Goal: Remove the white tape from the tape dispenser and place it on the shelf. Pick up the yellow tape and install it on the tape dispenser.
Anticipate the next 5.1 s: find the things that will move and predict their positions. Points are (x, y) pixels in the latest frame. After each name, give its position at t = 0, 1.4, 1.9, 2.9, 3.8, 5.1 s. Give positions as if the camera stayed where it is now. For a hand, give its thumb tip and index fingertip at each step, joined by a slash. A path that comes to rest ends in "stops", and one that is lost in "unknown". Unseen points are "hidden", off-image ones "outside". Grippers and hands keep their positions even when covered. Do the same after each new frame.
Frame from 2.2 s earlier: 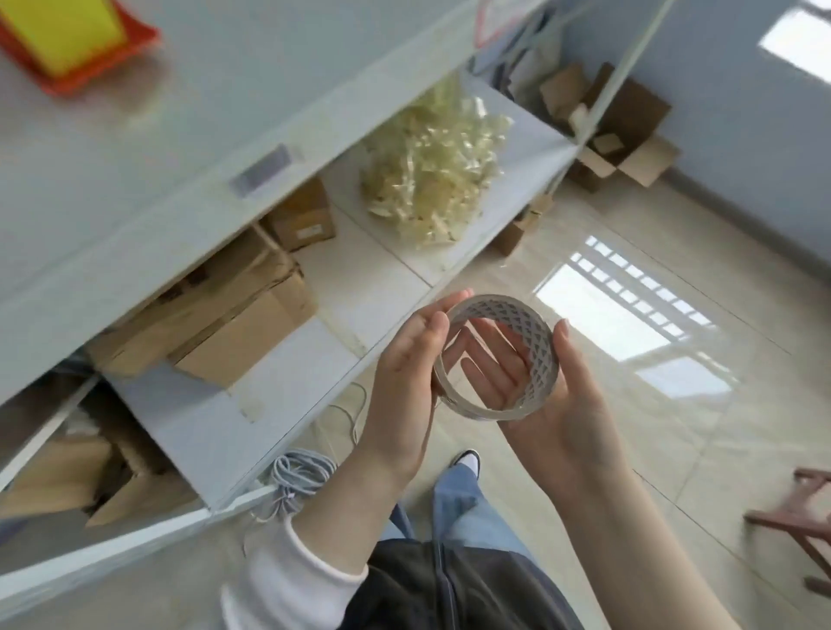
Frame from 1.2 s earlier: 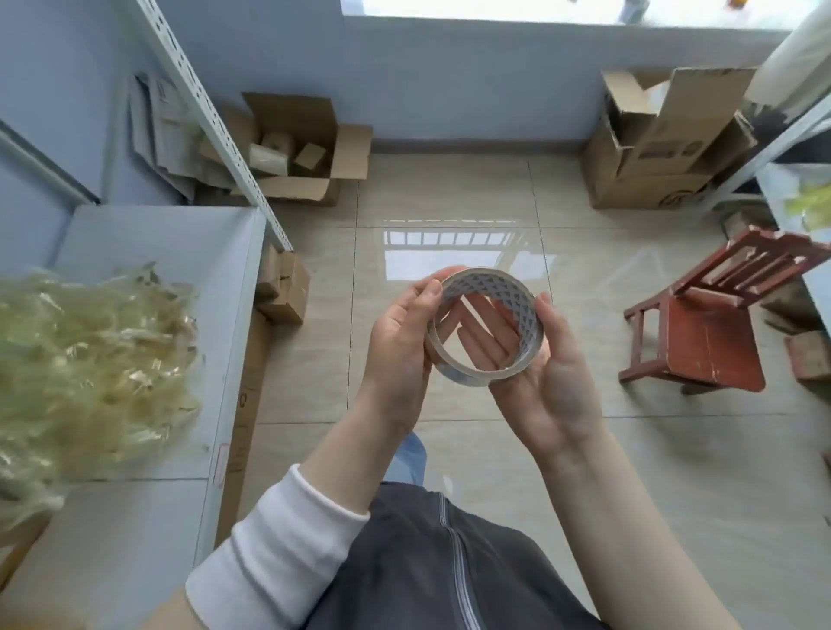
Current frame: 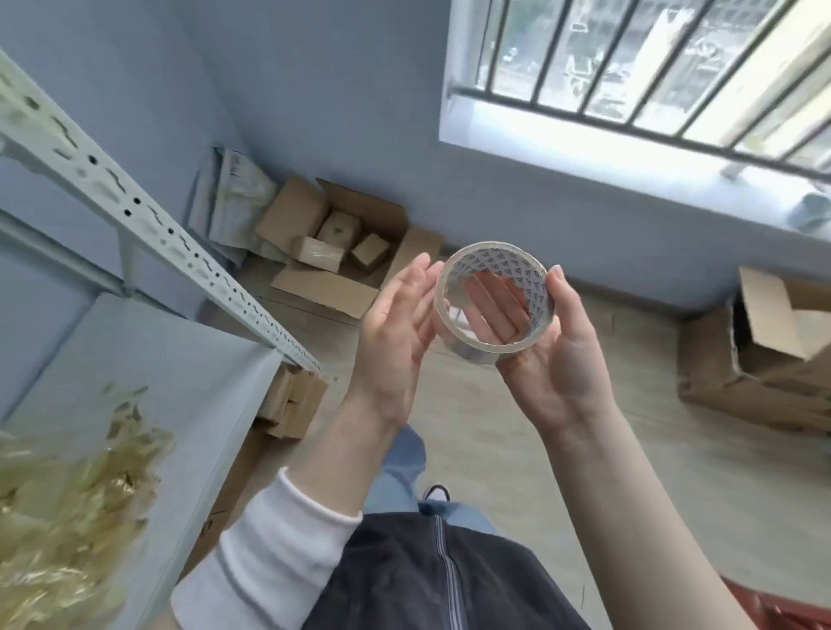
white tape roll: (493, 301) outside outside outside hidden hidden
left hand: (417, 269)/(435, 253) outside outside unknown
right hand: (550, 265)/(494, 258) outside outside outside unknown

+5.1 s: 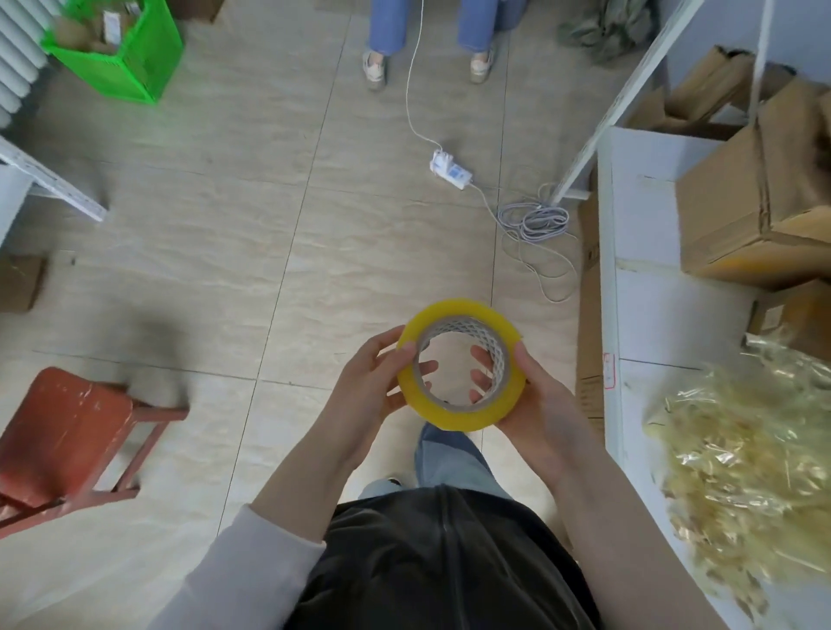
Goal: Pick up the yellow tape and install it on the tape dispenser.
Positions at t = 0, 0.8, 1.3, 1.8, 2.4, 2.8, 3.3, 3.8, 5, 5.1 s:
yellow tape roll: (461, 364) (498, 86) outside outside outside outside outside outside outside outside
left hand: (415, 341)/(416, 326) (460, 53)/(467, 61) outside outside outside outside outside outside outside outside
right hand: (514, 344)/(479, 336) (540, 63)/(513, 67) outside outside outside outside outside outside outside outside

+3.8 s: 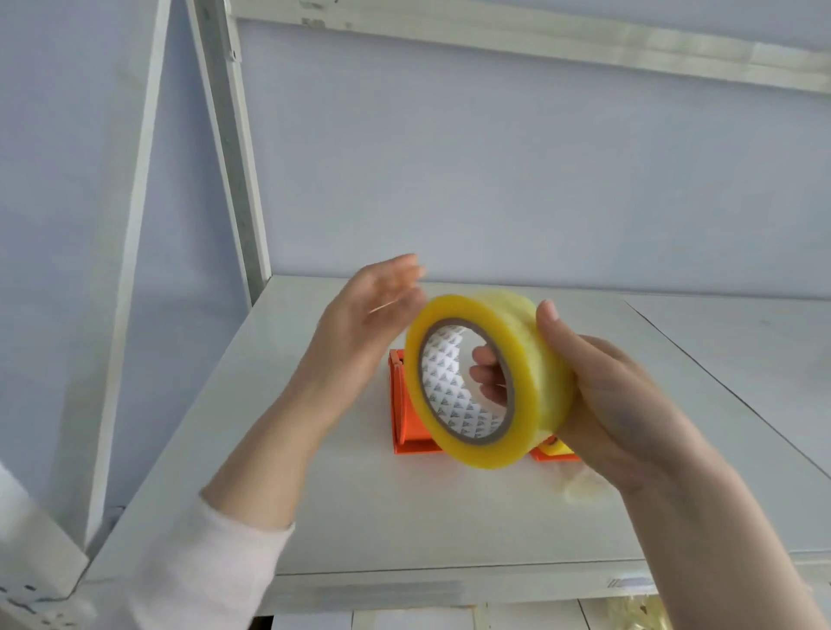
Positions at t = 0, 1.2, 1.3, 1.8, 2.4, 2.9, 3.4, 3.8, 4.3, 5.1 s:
yellow tape roll: (487, 378) (427, 383) (421, 383) (409, 391) (408, 399) (414, 408) (409, 408) (414, 406) (414, 412) (411, 428)
orange tape dispenser: (408, 409) (396, 405) (387, 404) (379, 404) (377, 408) (378, 403) (375, 396) (378, 391) stops
left hand: (432, 293)/(424, 262) (392, 341)/(422, 354) (391, 341)/(426, 350) (429, 414)/(425, 371) (428, 433)/(418, 389) (431, 456)/(425, 387) (430, 383)/(431, 385) (434, 367)/(441, 382) (430, 372)/(437, 393) (427, 424)/(433, 417)
right hand: (542, 314)/(480, 366) (439, 344)/(403, 353) (428, 343)/(392, 349) (403, 366)/(400, 360) (408, 376)/(415, 382) (417, 233)/(414, 251) (393, 311)/(392, 318) (399, 260)/(396, 270) (416, 278)/(419, 274) (438, 326)/(436, 331)

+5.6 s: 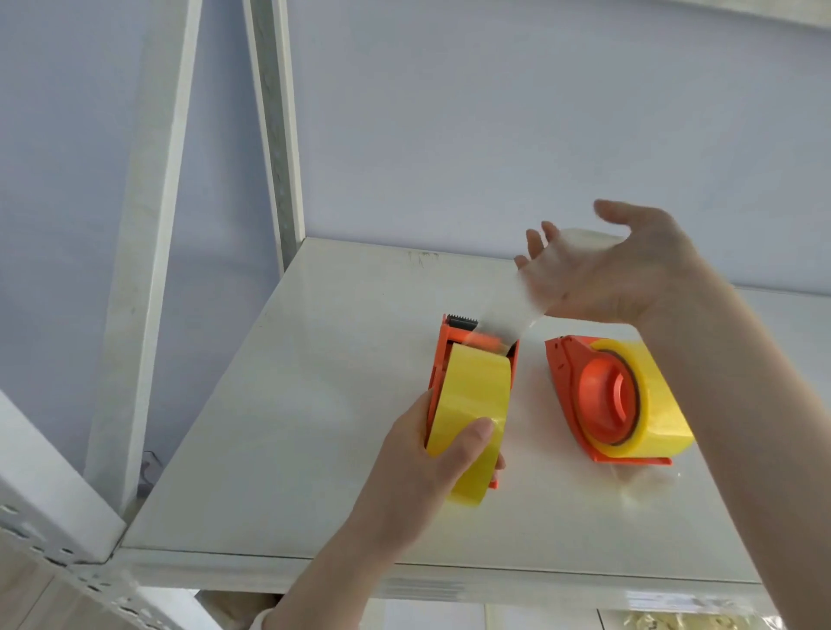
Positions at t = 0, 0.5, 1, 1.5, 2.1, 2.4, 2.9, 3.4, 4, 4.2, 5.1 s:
yellow tape roll: (469, 422) (469, 420) (471, 426) (471, 426) (471, 427) (471, 424) (474, 422) (469, 428) (482, 438) (481, 431) (473, 402)
orange tape dispenser: (444, 383) (445, 384) (449, 384) (449, 382) (450, 381) (451, 382) (455, 378) (449, 378) (462, 386) (462, 382) (527, 382)
left hand: (497, 423)/(496, 409) (483, 418)/(489, 402) (499, 431)/(496, 404) (489, 435)/(493, 410) (486, 435)/(494, 412) (493, 427)/(494, 415) (494, 424)/(495, 407) (486, 445)/(493, 419) (501, 473)/(505, 458) (502, 451)/(506, 445) (491, 402)/(497, 411)
right hand: (578, 208)/(538, 225) (535, 358)/(528, 352) (529, 327)/(533, 331) (516, 318)/(510, 312) (569, 324)/(509, 303) (518, 310)/(514, 309) (528, 340)/(540, 353) (497, 315)/(503, 317) (465, 286)/(478, 299) (479, 279)/(490, 289) (535, 303)/(526, 223)

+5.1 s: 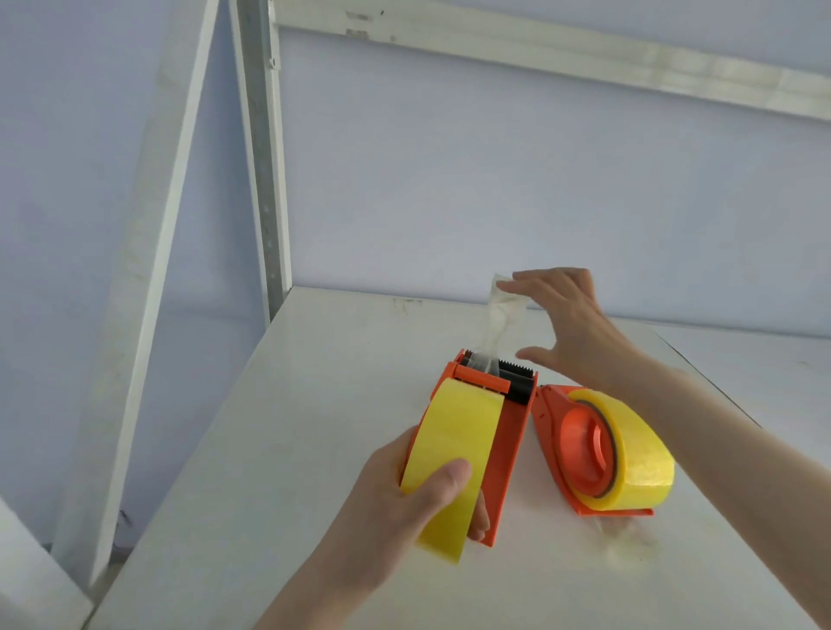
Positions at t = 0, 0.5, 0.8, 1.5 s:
yellow tape roll: (453, 465) (452, 409) (453, 387) (439, 392)
orange tape dispenser: (504, 444) (516, 386) (522, 377) (480, 427)
left hand: (470, 467)/(477, 473) (490, 405)/(490, 414) (489, 376)/(493, 376) (461, 332)/(475, 360)
right hand: (514, 356)/(501, 282) (537, 221)/(529, 222) (559, 233)/(538, 228) (442, 476)/(441, 456)

